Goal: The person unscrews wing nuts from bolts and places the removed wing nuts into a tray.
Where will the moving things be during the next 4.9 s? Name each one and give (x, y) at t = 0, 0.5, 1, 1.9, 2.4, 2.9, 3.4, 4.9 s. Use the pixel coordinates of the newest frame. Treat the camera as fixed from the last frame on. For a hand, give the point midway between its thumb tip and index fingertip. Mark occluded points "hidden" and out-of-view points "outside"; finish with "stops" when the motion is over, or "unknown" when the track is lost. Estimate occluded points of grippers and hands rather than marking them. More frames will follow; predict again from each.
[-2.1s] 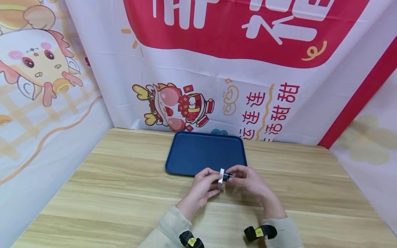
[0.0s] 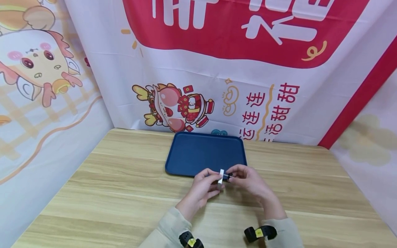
right hand: (225, 176) (227, 177) (229, 168) (225, 176) (227, 178) (229, 168) (227, 173) (227, 173)

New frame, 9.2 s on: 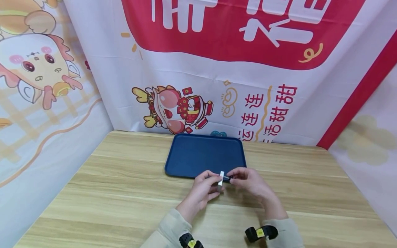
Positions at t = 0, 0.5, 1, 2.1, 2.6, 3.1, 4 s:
right hand: (226, 177) (226, 177) (225, 175) (225, 178) (228, 169) (226, 172) (225, 176)

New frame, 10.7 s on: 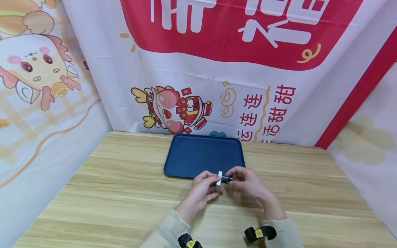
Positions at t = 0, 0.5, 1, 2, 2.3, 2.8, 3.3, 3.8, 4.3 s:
small metal wing nut: (232, 178) (232, 178) (232, 178) (232, 179) (233, 180) (232, 178) (231, 178) (232, 177) (228, 171)
left hand: (215, 176) (215, 176) (216, 175) (216, 176) (216, 176) (215, 175) (215, 175) (215, 174) (211, 169)
right hand: (225, 179) (226, 176) (227, 170) (226, 174) (225, 175) (225, 178) (225, 178) (229, 171) (224, 168)

